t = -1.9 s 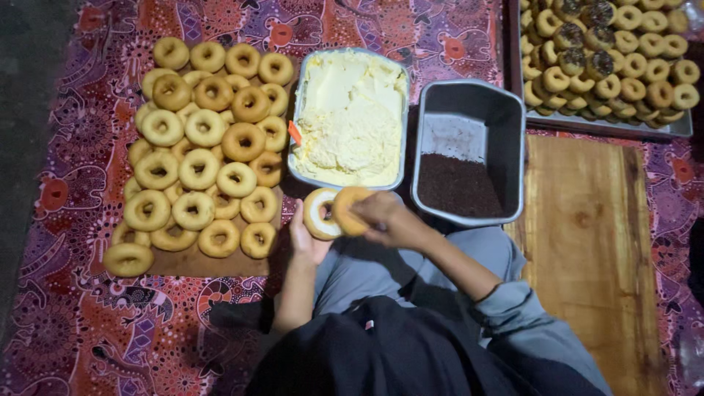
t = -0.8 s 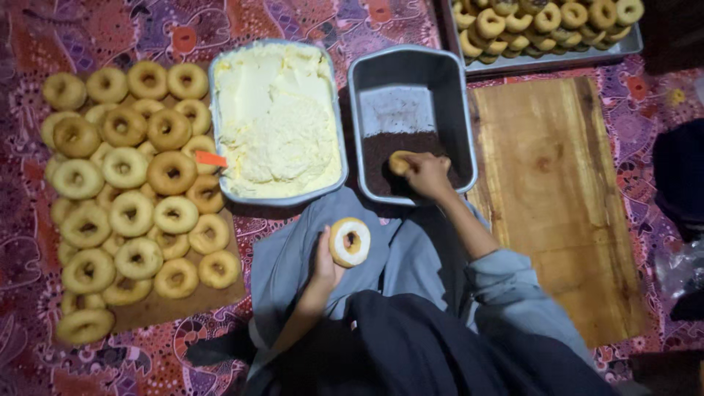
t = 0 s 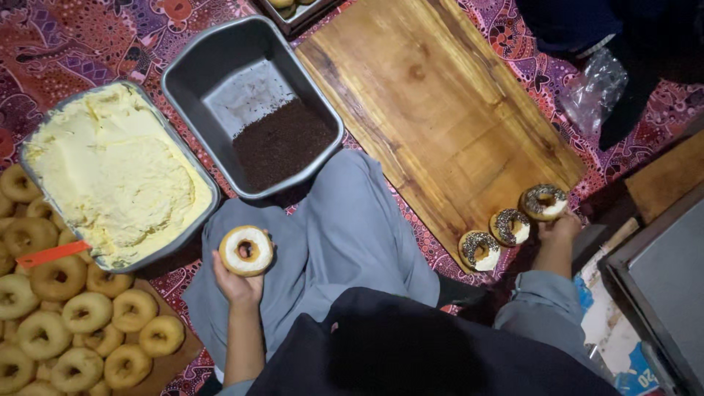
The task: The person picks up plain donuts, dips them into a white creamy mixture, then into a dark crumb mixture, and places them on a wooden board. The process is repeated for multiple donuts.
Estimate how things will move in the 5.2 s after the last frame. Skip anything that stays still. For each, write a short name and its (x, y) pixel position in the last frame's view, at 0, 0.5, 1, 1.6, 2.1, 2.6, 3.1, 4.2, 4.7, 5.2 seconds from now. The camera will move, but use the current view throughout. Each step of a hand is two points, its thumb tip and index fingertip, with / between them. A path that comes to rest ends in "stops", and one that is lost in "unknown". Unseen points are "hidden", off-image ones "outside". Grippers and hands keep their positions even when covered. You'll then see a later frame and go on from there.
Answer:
ring donut: (246, 251) (249, 252) (309, 242) (291, 146) (482, 150) (563, 189) (545, 171) stops
ring donut: outside outside outside outside hidden hidden hidden outside (23, 395) outside
left hand: (212, 252)/(242, 232) (215, 253)/(243, 233) (274, 226)/(303, 225) (236, 251)/(257, 237) (220, 247)/(247, 233) (218, 242)/(241, 226) (230, 246)/(249, 232) outside (27, 388)/outside outside
right hand: (565, 197)/(559, 184) (580, 188)/(554, 181) (310, 213)/(297, 217) (292, 155)/(284, 142) (503, 148)/(502, 141) (585, 188)/(584, 185) (577, 159)/(587, 170) (246, 197)/(240, 190) (363, 212)/(367, 207) (364, 220)/(373, 220)

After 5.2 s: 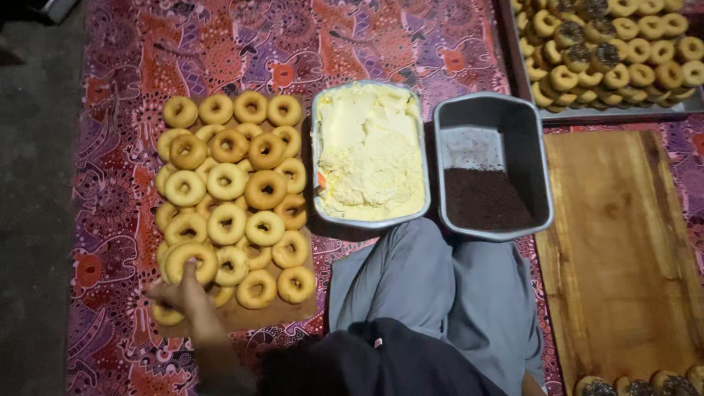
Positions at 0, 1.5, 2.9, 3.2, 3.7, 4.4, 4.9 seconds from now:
ring donut: (191, 264) (364, 239) (390, 200) (423, 233) (490, 262) (478, 232) (443, 246)
ring donut: (173, 259) (354, 256) (359, 247) (376, 252) (448, 254) (424, 265) (396, 252)
left hand: (190, 261)/(158, 273) (332, 246)/(351, 234) (330, 251)/(349, 235) (349, 246)/(377, 237) (463, 277)/(444, 241) (400, 253)/(422, 240) (378, 242)/(399, 231)
right hand: (522, 315)/(525, 320) (380, 251)/(368, 243) (384, 216)/(374, 199) (422, 259)/(405, 241) (483, 247)/(463, 234) (446, 255)/(454, 225) (450, 274)/(436, 239)

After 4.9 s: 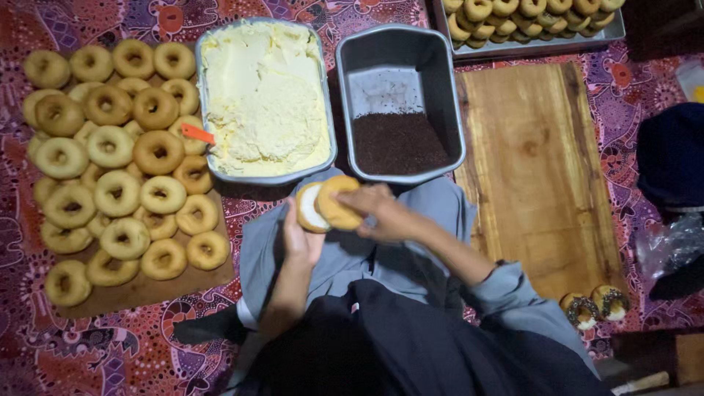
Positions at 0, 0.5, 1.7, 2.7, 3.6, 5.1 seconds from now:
ring donut: (340, 201) (400, 142) (522, 307) hidden (508, 318) hidden
ring donut: (313, 208) (324, 216) (373, 233) (434, 167) (518, 287) (477, 298)
ring donut: (125, 238) (125, 238) (125, 238) (125, 238) (125, 238) (91, 239)
left hand: (286, 200)/(312, 186) (297, 213)/(322, 205) (341, 216)/(366, 217) (326, 213)/(346, 210) (330, 208)/(349, 208) (104, 235)/(82, 252)
right hand: (359, 228)/(341, 193) (397, 150)/(397, 137) (540, 295)/(543, 290) (454, 170)/(444, 161) (503, 312)/(536, 283) (428, 200)/(467, 174)

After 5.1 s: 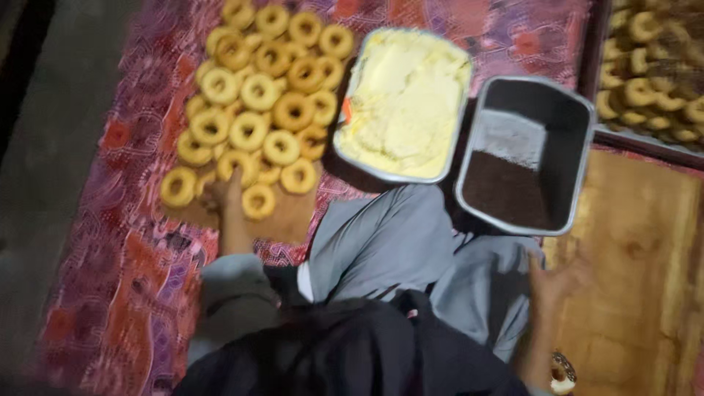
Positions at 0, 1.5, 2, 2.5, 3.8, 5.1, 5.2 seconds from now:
ring donut: (235, 167) (365, 202) (418, 202) (398, 123) (374, 183) (571, 264) (591, 301)
ring donut: (259, 201) (238, 210) (350, 269) (315, 202) (350, 193) (409, 229) (407, 225)
left hand: (237, 169)/(216, 175) (252, 200)/(218, 204) (339, 243)/(364, 237) (282, 193)/(309, 182) (329, 184)/(355, 174) (391, 209)/(415, 208) (393, 208)/(416, 206)
right hand: (526, 248)/(580, 239) (363, 211)/(366, 192) (446, 192)/(422, 192) (392, 141)/(395, 123) (384, 207)/(382, 185) (593, 278)/(582, 268) (611, 328)/(614, 318)

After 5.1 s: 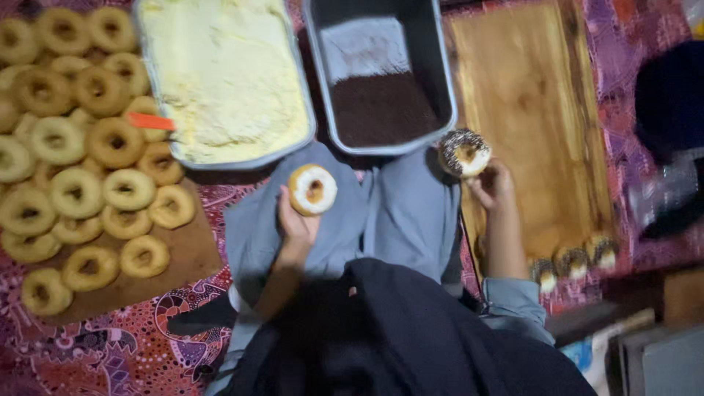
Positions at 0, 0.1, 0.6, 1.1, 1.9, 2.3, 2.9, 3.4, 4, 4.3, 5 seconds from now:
ring donut: (464, 153) (491, 175) (492, 214) (485, 225) stops
ring donut: (312, 189) (310, 187) (313, 191) (373, 182) (462, 152) (480, 193) (483, 196) (474, 202) stops
pale ring donut: (76, 192) (76, 192) (76, 192) (76, 192) (76, 192) (76, 192) (76, 192) (76, 192) (76, 188) (112, 193) (261, 230)
pale ring donut: (129, 189) (129, 189) (129, 189) (129, 189) (129, 189) (129, 189) (129, 189) (129, 189) (129, 189) (74, 184) (244, 215)
left hand: (280, 187)/(303, 172) (279, 187)/(302, 170) (286, 191)/(307, 175) (332, 192)/(352, 190) (303, 189)/(329, 184) (303, 186)/(330, 179) (305, 184)/(329, 179) (132, 211)/(126, 220) (90, 183)/(50, 203) (112, 192)/(94, 202) (251, 227)/(239, 222)
right hand: (485, 157)/(474, 152) (512, 191)/(512, 180) (517, 221)/(520, 214) (392, 160)/(377, 155) (472, 176)/(478, 162) (498, 202)/(505, 195) (471, 208)/(504, 180) (478, 200)/(519, 176) (414, 180)/(433, 156) (293, 217)/(288, 196) (267, 213)/(270, 205)

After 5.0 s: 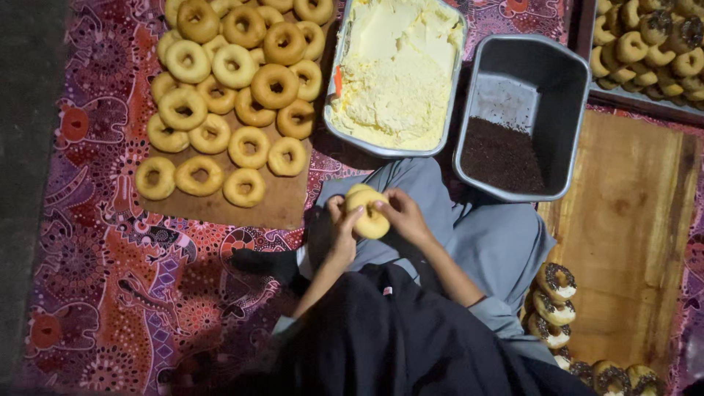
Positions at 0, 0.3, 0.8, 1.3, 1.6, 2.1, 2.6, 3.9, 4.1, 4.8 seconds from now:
pale ring donut: (370, 216) (354, 196) (346, 179) (333, 167) (348, 166) (348, 170) (423, 189) (422, 204) stops
pale ring donut: (361, 197) (387, 189) (399, 156) (348, 152) (380, 117) (365, 183) (439, 188) (493, 154) (531, 178) (540, 172)
left hand: (360, 209)/(348, 202) (345, 186)/(343, 185) (329, 177)/(339, 169) (312, 159)/(333, 149) (316, 159)/(342, 150) (323, 160)/(349, 153) (406, 190)/(407, 164) (395, 193)/(410, 192) stops
right hand: (377, 204)/(380, 199) (390, 194)/(405, 186) (389, 184)/(389, 166) (359, 173)/(351, 157) (375, 132)/(374, 119) (383, 203)/(370, 183) (431, 206)/(445, 180) (496, 159)/(496, 149) (558, 185)/(546, 171) (557, 172)/(553, 162)

